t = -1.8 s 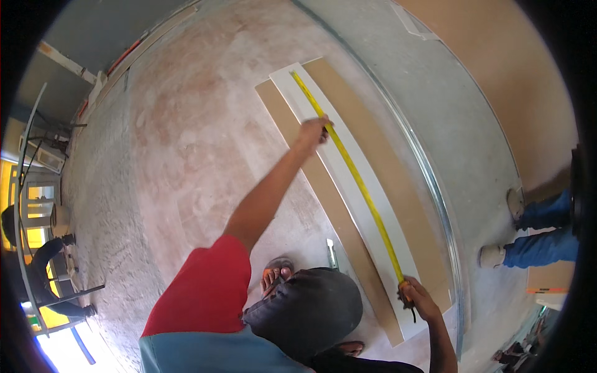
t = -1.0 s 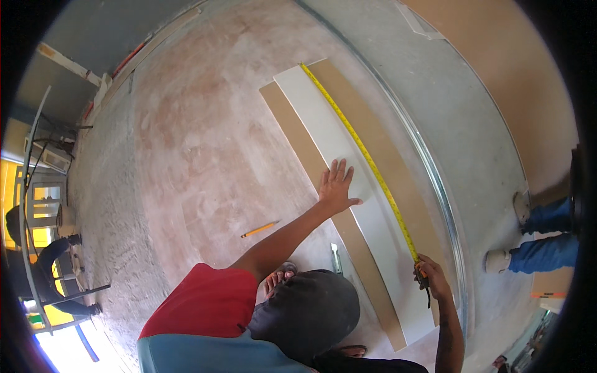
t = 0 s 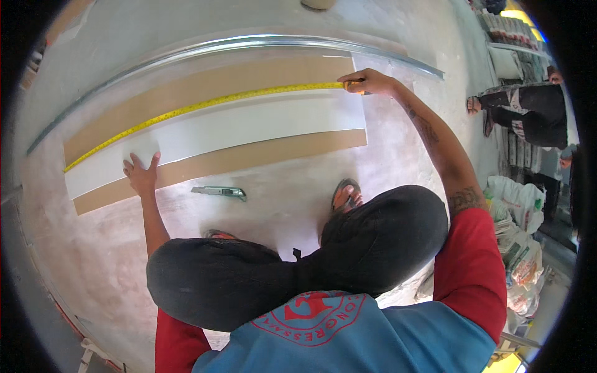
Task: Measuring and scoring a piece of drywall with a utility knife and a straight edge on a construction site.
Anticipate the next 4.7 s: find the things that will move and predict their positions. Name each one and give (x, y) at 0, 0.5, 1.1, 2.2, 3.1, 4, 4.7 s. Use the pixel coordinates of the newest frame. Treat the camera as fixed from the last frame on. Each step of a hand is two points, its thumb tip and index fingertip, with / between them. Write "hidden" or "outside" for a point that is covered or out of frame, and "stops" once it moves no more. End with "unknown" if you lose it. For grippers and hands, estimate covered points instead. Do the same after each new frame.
orange and black tape measure with yellow blade: (354, 85) (352, 92) (366, 90) (364, 94) (354, 73) (391, 71) (408, 93)
green utility knife: (220, 191) (223, 194) (317, 179) (355, 157) stops
left hand: (158, 155)/(130, 156) (214, 203)/(217, 191) (303, 186)/(311, 173) (351, 116)/(345, 94) (330, 94)/(322, 70) (205, 56)/(196, 51) (134, 116)/(144, 116)
right hand: (347, 89)/(339, 82) (349, 100)/(339, 88) (363, 97)/(354, 88) (359, 102)/(357, 89) (354, 78)/(343, 73) (381, 76)/(381, 78) (403, 93)/(396, 93)

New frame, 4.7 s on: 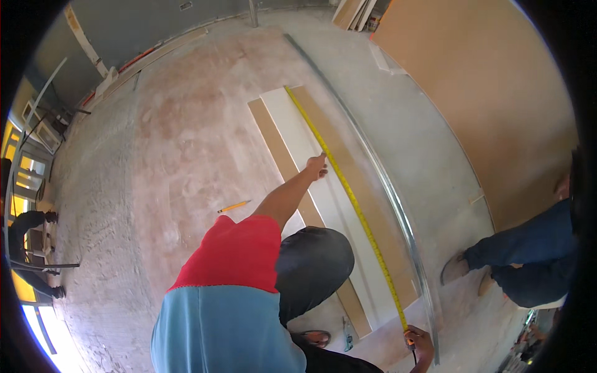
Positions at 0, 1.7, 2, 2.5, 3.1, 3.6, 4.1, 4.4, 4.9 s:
orange and black tape measure with yellow blade: (409, 339) (398, 318) (390, 308) (396, 315) (394, 316) (393, 319) stops
left hand: (325, 153)/(326, 161) (316, 149)/(310, 145) (354, 239)/(369, 230) (367, 309)/(384, 299) (369, 313)/(385, 299) (369, 315)/(386, 300) (369, 314)/(386, 300) (368, 314)/(385, 299) (381, 307)/(392, 286)
right hand: (408, 336)/(405, 333) (391, 319)/(397, 307) (385, 307)/(393, 298) (392, 315)/(401, 307) (389, 315)/(398, 309) (384, 319)/(396, 314) (331, 326)/(340, 325) (343, 332)/(352, 331) (345, 238)/(349, 232)

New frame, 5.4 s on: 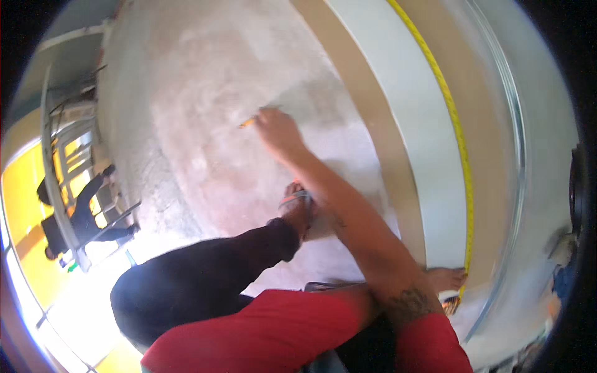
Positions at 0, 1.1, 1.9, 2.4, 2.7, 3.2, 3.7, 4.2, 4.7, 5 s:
orange and black tape measure with yellow blade: (451, 305) (451, 305) (451, 305) (451, 305) (451, 305) (451, 305) (451, 305) (445, 300) (438, 326) (431, 326)
yellow-orange pencil: (252, 121) (447, 330) (447, 324) (448, 325) (448, 323) (448, 323) (447, 323) (449, 324) (450, 325) (441, 326)
left hand: (298, 183)/(312, 180) (430, 285)/(454, 277) stops
right hand: (260, 128)/(260, 121) (446, 304)/(450, 303) (446, 298)/(451, 296) (447, 298)/(451, 296) (447, 297)/(452, 294) (447, 297)/(451, 294) (447, 296)/(452, 293) (441, 289)/(457, 281) (437, 316)/(450, 306) (429, 317)/(440, 306)

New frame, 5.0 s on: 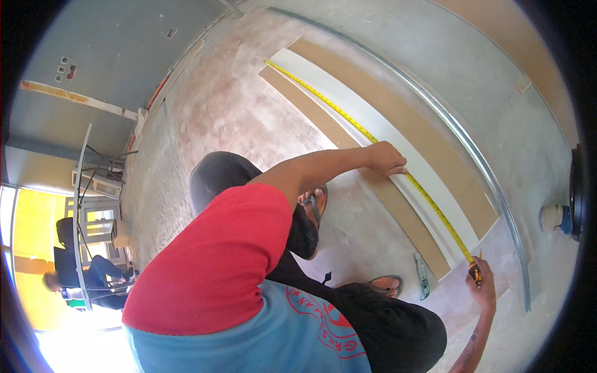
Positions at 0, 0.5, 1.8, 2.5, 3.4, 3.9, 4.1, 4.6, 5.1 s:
orange and black tape measure with yellow blade: (475, 273) (473, 286) (469, 277) (457, 280) (454, 278) (454, 278) (454, 278) (454, 278) (459, 279)
yellow-orange pencil: (480, 256) (479, 269) (476, 263) (469, 271) (461, 287) (458, 283) (458, 283) (458, 283) (474, 281)
left hand: (404, 173)/(394, 167) (407, 184)/(396, 178) (408, 183)/(414, 170) (448, 255)/(449, 251) (449, 253)/(447, 250) (448, 253)/(446, 250) (449, 254)/(447, 250) (448, 253)/(447, 250) (452, 251)/(449, 249)
right hand: (471, 279)/(474, 259) (469, 290)/(473, 271) (459, 282)/(469, 261) (448, 288)/(460, 266) (455, 279)/(458, 275) (451, 277)/(455, 272) (451, 277)/(456, 272) (452, 277)/(456, 272) (457, 280)/(470, 272)

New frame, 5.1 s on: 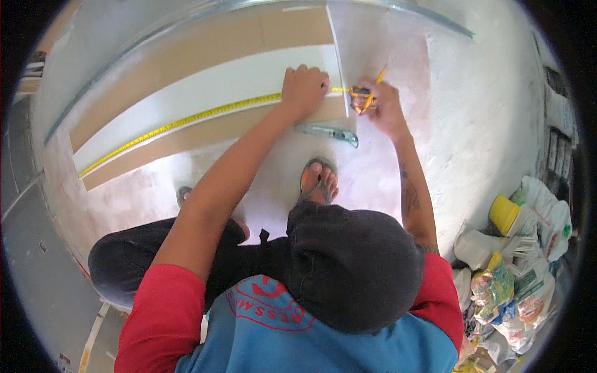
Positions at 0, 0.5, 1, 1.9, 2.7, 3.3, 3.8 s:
orange and black tape measure with yellow blade: (362, 98) (364, 106) (302, 99) (256, 152) (254, 191) stops
green utility knife: (328, 133) (328, 133) (328, 133) (328, 133) (328, 133) (329, 146) hidden
yellow-orange pencil: (375, 87) (359, 74) (298, 66) (252, 119) (299, 182) (290, 142) (290, 142)
long silver metal channel: (215, 6) (215, 6) (215, 6) (215, 6) (224, 20) (239, 14) hidden
left hand: (325, 89)/(322, 90) (175, 148)/(173, 146) (181, 151)/(179, 150) (224, 136)/(223, 113) (186, 36)/(180, 17) (191, 35)/(191, 11) unknown
right hand: (361, 102)/(364, 82) (358, 121)/(352, 94) (298, 115)/(297, 87) (252, 160)/(250, 136) (292, 183)/(297, 169) (344, 159)/(344, 148) unknown

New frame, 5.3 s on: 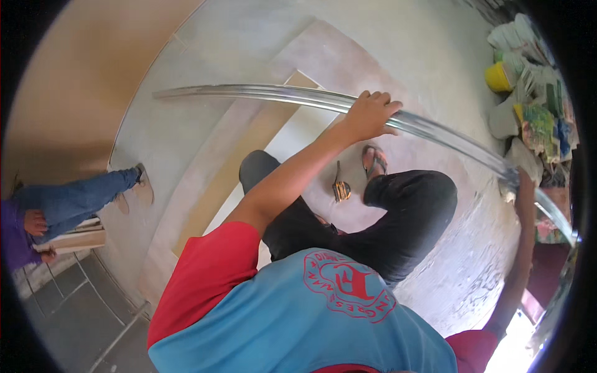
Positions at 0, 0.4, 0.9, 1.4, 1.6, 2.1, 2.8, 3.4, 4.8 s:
green utility knife: (508, 189) (437, 202) (418, 205) (415, 203) (413, 203) (416, 205) (383, 149) (360, 93) (338, 100)
long silver metal channel: (392, 117) (364, 132) (344, 118) (347, 118) (347, 119) (335, 132) (343, 121) (339, 112) (331, 101)
left hand: (397, 134)/(402, 110) (366, 148)/(376, 132) (336, 119)/(313, 98) (336, 117)/(311, 93) (336, 117)/(309, 93) unknown
right hand: (525, 189)/(523, 171) (445, 208)/(445, 196) (425, 215)/(426, 200) (422, 213)/(426, 197) (421, 214)/(423, 198) (423, 214)/(425, 198) (383, 163)/(390, 145) (361, 107)/(361, 98) (346, 116)/(340, 102)

